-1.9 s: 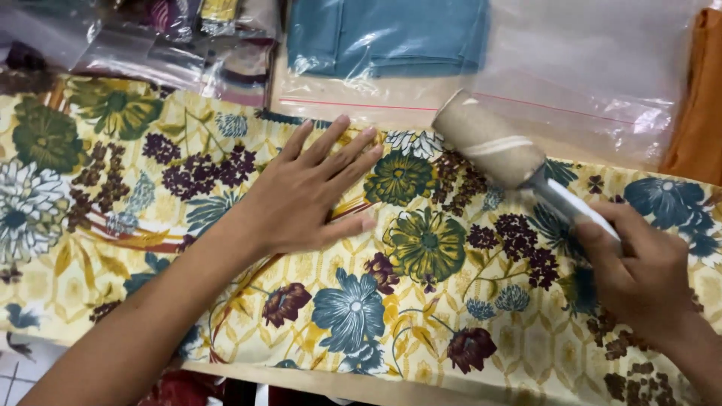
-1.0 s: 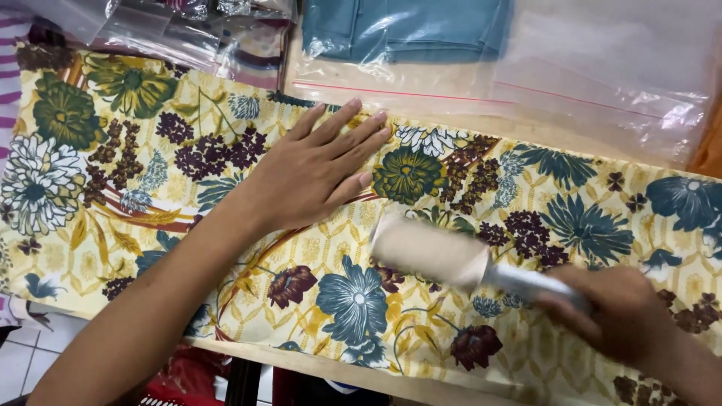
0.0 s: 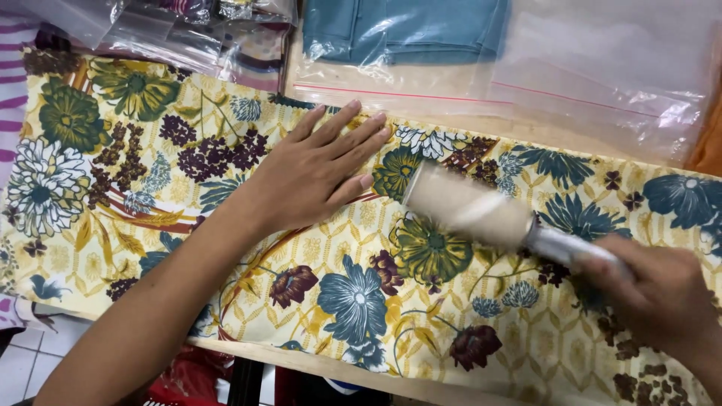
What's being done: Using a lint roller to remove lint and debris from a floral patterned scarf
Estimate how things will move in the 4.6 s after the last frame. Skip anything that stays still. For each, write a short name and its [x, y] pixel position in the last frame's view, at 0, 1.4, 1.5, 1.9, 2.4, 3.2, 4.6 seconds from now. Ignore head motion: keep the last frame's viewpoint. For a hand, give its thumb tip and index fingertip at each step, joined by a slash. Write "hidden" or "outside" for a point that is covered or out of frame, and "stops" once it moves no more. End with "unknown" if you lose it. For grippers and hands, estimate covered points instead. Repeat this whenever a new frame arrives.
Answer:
lint roller with gray and white handle: [502, 220] [460, 347] [465, 292] [455, 342] [455, 356] [470, 139] [410, 149]
left hand: [371, 183]/[392, 132] [371, 184]/[392, 131] [371, 184]/[392, 131] [370, 184]/[393, 133] [373, 185]/[392, 129] [270, 83]/[341, 98] [203, 54]/[292, 46]
right hand: [592, 264]/[583, 267] [541, 343]/[528, 324] [564, 300]/[551, 300] [538, 348]/[535, 323] [540, 353]/[528, 335] [539, 185]/[542, 183] [480, 202]/[481, 193]

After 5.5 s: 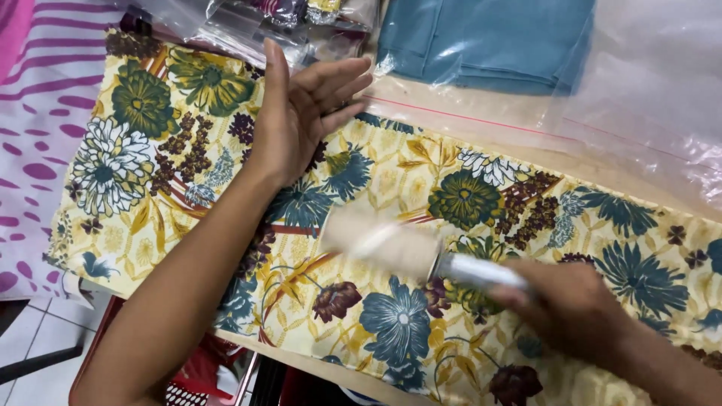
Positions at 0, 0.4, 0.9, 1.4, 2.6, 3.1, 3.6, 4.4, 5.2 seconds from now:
lint roller with gray and white handle: [413, 254] [380, 380] [393, 364] [503, 154] [466, 188] [446, 212] [441, 222] [412, 264] [387, 399]
left hand: [272, 53]/[362, 61] [270, 47]/[366, 60] [266, 40]/[367, 64] [268, 38]/[368, 66] [372, 118]/[362, 108] [320, 107]/[328, 84] [284, 106]/[280, 87] [289, 96]/[283, 82] [289, 94]/[277, 83]
right hand: [506, 297]/[496, 272] [477, 383]/[478, 374] [488, 369]/[484, 363] [577, 215]/[566, 217] [549, 232]/[545, 230] [528, 261]/[521, 251] [531, 260]/[525, 264] [495, 317]/[492, 305] [469, 401]/[497, 383]

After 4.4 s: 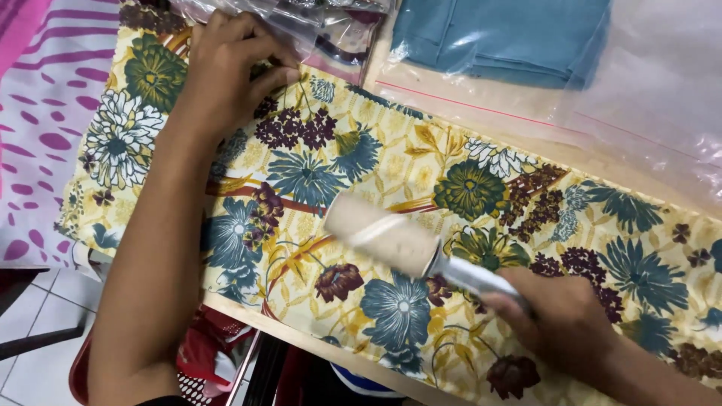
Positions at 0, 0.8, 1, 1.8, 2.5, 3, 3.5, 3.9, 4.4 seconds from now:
lint roller with gray and white handle: [413, 250] [382, 378] [403, 263] [537, 117] [463, 208] [453, 224] [470, 185] [444, 233] [449, 219]
left hand: [300, 77]/[294, 64] [300, 76]/[289, 64] [300, 75]/[288, 64] [295, 71]/[285, 62] [296, 76]/[275, 52] [236, 61]/[211, 46] [226, 34]/[194, 38] [184, 62]/[170, 31] [177, 38]/outside
right hand: [493, 304]/[491, 293] [463, 383]/[492, 368] [495, 302]/[490, 298] [604, 178]/[596, 183] [554, 243]/[546, 219] [543, 256]/[532, 240] [548, 233]/[540, 215] [532, 261]/[524, 256] [539, 251]/[530, 245]

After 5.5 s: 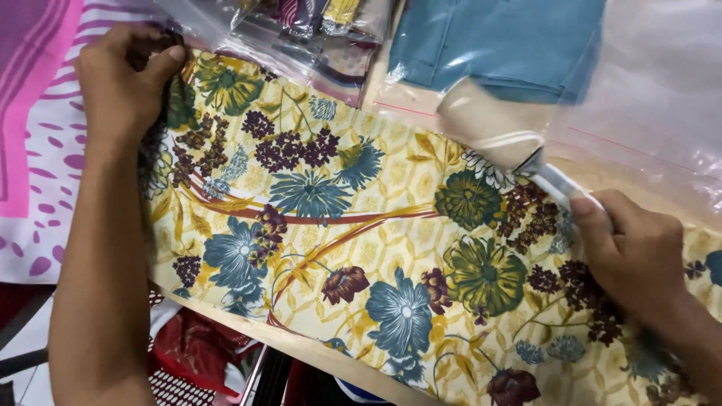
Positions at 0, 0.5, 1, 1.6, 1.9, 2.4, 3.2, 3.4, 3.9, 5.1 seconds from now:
lint roller with gray and white handle: [512, 147] [496, 160] [378, 359] [514, 142] [453, 204] [441, 234] [389, 359] [420, 252] [378, 251] [429, 207]
left hand: [182, 52]/[165, 36] [176, 49]/[160, 44] [184, 43]/[177, 39] [172, 36]/[161, 36] [165, 26]/[148, 28] [356, 142]/[367, 107] [362, 109]/[344, 100] [364, 110]/[341, 102] [362, 109]/[340, 104] [355, 123]/[347, 107]
right hand: [582, 207]/[577, 209] [564, 221]/[567, 222] [460, 393]/[480, 364] [574, 209]/[586, 207] [537, 246]/[537, 238] [527, 273]/[521, 270] [482, 363]/[479, 356] [495, 307]/[501, 297] [456, 307]/[464, 301] [513, 248]/[513, 247]

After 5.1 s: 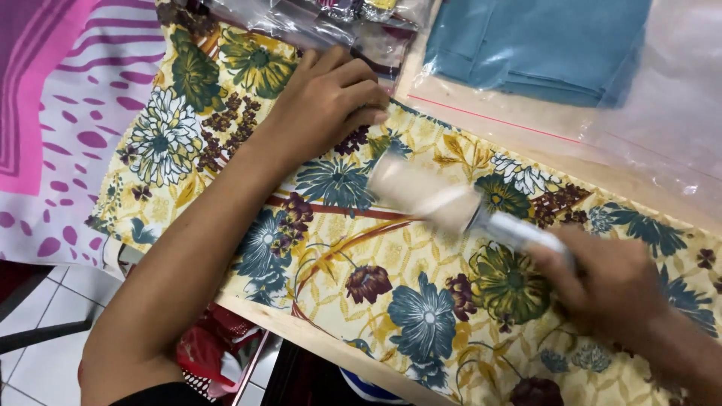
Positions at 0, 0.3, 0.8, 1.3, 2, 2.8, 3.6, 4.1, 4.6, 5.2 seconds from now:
lint roller with gray and white handle: [453, 208] [459, 197] [423, 215] [362, 266] [403, 192] [455, 128] [415, 176] [364, 272] [359, 266] [434, 156]
left hand: [388, 116]/[380, 99] [389, 111]/[380, 92] [382, 104]/[382, 85] [386, 100]/[380, 88] [357, 85]/[355, 79] [287, 109]/[303, 64] [252, 77]/[250, 44] [214, 46]/[174, 30] [209, 35]/[184, 30] [210, 34]/[184, 34]
right hand: [542, 255]/[539, 253] [544, 261]/[545, 254] [501, 276]/[512, 279] [432, 322]/[454, 302] [480, 232]/[482, 232] [521, 194]/[522, 190] [490, 221]/[494, 221] [450, 298]/[458, 291] [447, 305]/[463, 301] [512, 214]/[510, 209]

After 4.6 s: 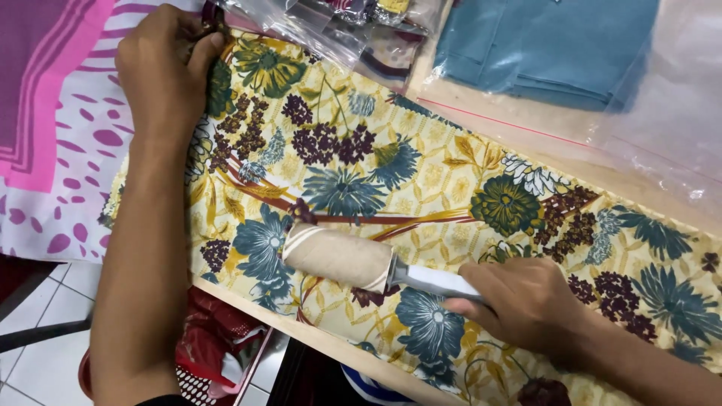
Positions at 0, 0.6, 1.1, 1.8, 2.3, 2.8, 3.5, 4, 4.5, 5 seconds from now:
lint roller with gray and white handle: [369, 266] [444, 158] [420, 185] [393, 207] [416, 175] [408, 192] [395, 157] [413, 126] [373, 95] [368, 128]
left hand: [221, 36]/[198, 31] [222, 35]/[197, 35] [224, 37]/[196, 32] [223, 38]/[198, 33] [224, 37]/[197, 32] [215, 7]/outside [394, 347]/[407, 258] [393, 345]/[408, 258] [392, 345]/[404, 257] [233, 64]/[248, 40]
right hand: [457, 306]/[472, 302] [521, 216]/[518, 211] [499, 239]/[499, 222] [477, 246]/[474, 235] [489, 221]/[496, 215] [488, 251]/[488, 241] [478, 194]/[479, 190] [483, 189]/[485, 187] [439, 143]/[453, 159] [440, 185]/[441, 180]

